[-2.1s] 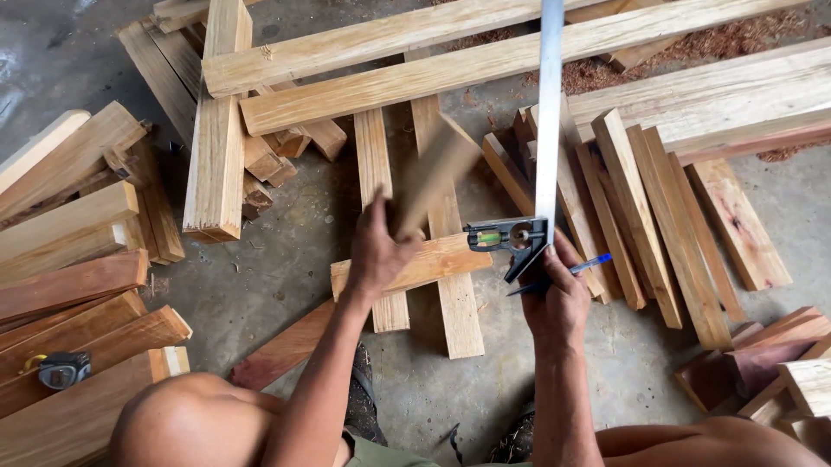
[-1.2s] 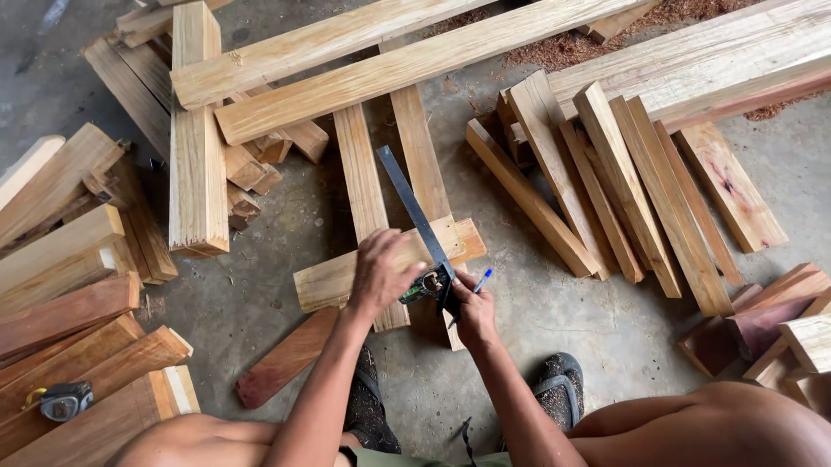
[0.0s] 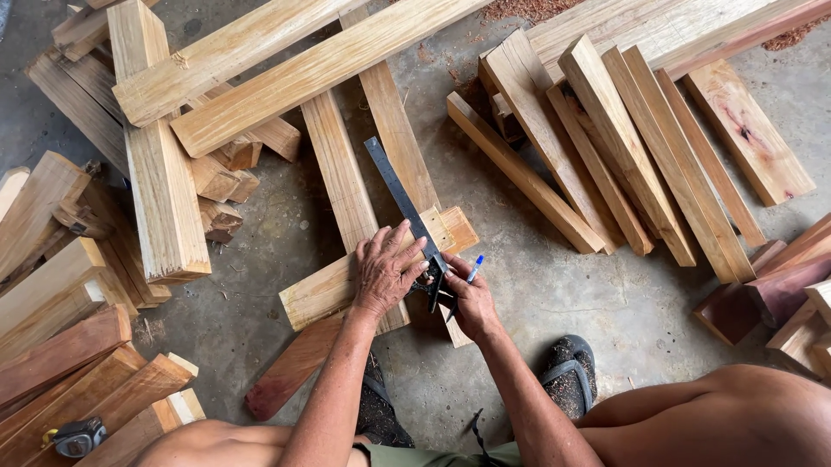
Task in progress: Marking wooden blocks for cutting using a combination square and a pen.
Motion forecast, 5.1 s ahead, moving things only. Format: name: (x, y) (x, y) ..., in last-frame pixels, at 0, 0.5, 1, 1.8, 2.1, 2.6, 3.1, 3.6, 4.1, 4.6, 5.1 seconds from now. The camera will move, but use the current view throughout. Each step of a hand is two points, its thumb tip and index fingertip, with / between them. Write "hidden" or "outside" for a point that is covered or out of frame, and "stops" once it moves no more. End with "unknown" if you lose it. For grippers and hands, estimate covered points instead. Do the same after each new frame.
combination square: (415, 231) (418, 229) (418, 231) (416, 231) (417, 233) (414, 231) (414, 233) (417, 241) (275, 266) (332, 270) (329, 273)
blue pen: (470, 279) (473, 273) (470, 259) (461, 262) (451, 233) (442, 232) (441, 224) (451, 260) (374, 260) (388, 261) (388, 285)
left hand: (427, 264)/(423, 240) (427, 264)/(424, 241) (427, 263)/(423, 241) (427, 263)/(423, 242) (425, 263)/(423, 241) (422, 264)/(423, 242) (422, 265)/(423, 243) (417, 260)/(405, 239) (274, 272)/(279, 257) (335, 270)/(342, 264) (382, 298)/(355, 258)
right hand: (448, 272)/(441, 255) (462, 260)/(452, 254) (455, 252)/(457, 244) (451, 260)/(449, 251) (437, 229)/(437, 219) (426, 232)/(426, 222) (427, 220)/(429, 212) (439, 268)/(435, 265) (388, 291)/(364, 247) (384, 289)/(380, 256) (391, 305)/(382, 279)

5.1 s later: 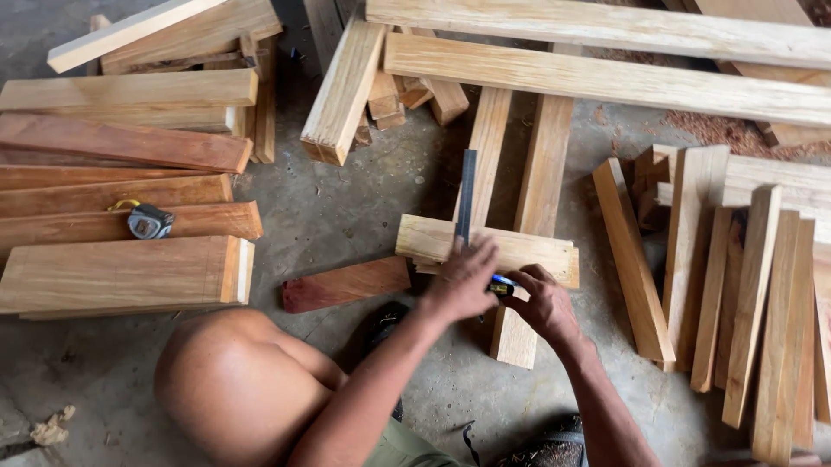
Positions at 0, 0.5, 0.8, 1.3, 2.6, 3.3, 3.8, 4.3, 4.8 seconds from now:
combination square: (462, 239) (464, 232) (470, 230) (471, 228) (471, 226) (468, 215) (470, 216) (474, 210) (476, 202)
blue pen: (509, 283) (518, 289) (527, 289) (529, 288) (555, 227) (453, 228) (453, 224) (463, 223) (466, 200)
left hand: (489, 289)/(492, 242) (501, 281)/(522, 240) (521, 302)/(519, 239) (506, 288)/(518, 247) (506, 290)/(520, 246) (512, 271)/(516, 243) (513, 271)/(513, 240) (517, 269)/(510, 234) (506, 284)/(515, 241)
right hand: (501, 300)/(506, 274) (504, 298)/(510, 272) (509, 301)/(517, 273) (511, 300)/(519, 273) (534, 242)/(527, 238) (447, 246)/(456, 237) (447, 240)/(457, 234) (452, 240)/(458, 232) (457, 215)/(464, 210)

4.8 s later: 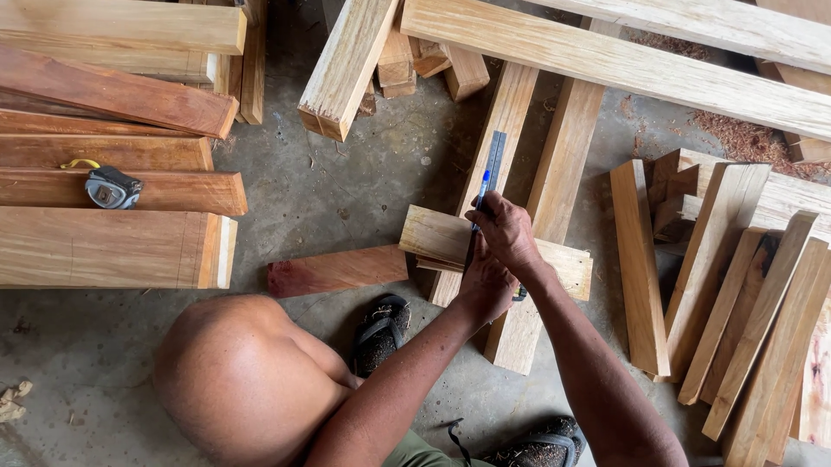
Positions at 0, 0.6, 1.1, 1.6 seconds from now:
combination square: (488, 197) (479, 222) (445, 182) (431, 140)
blue pen: (482, 197) (528, 207) (513, 257) hidden
short pale wooden board: (495, 252) (493, 251) (495, 260) (568, 251)
left hand: (511, 288)/(527, 244) (511, 292)/(530, 256) (493, 175)/(464, 166) (482, 141)/(451, 137)
right hand: (470, 213)/(479, 207) (512, 208)/(510, 205) (514, 297)/(520, 234) (603, 288)/(535, 272)

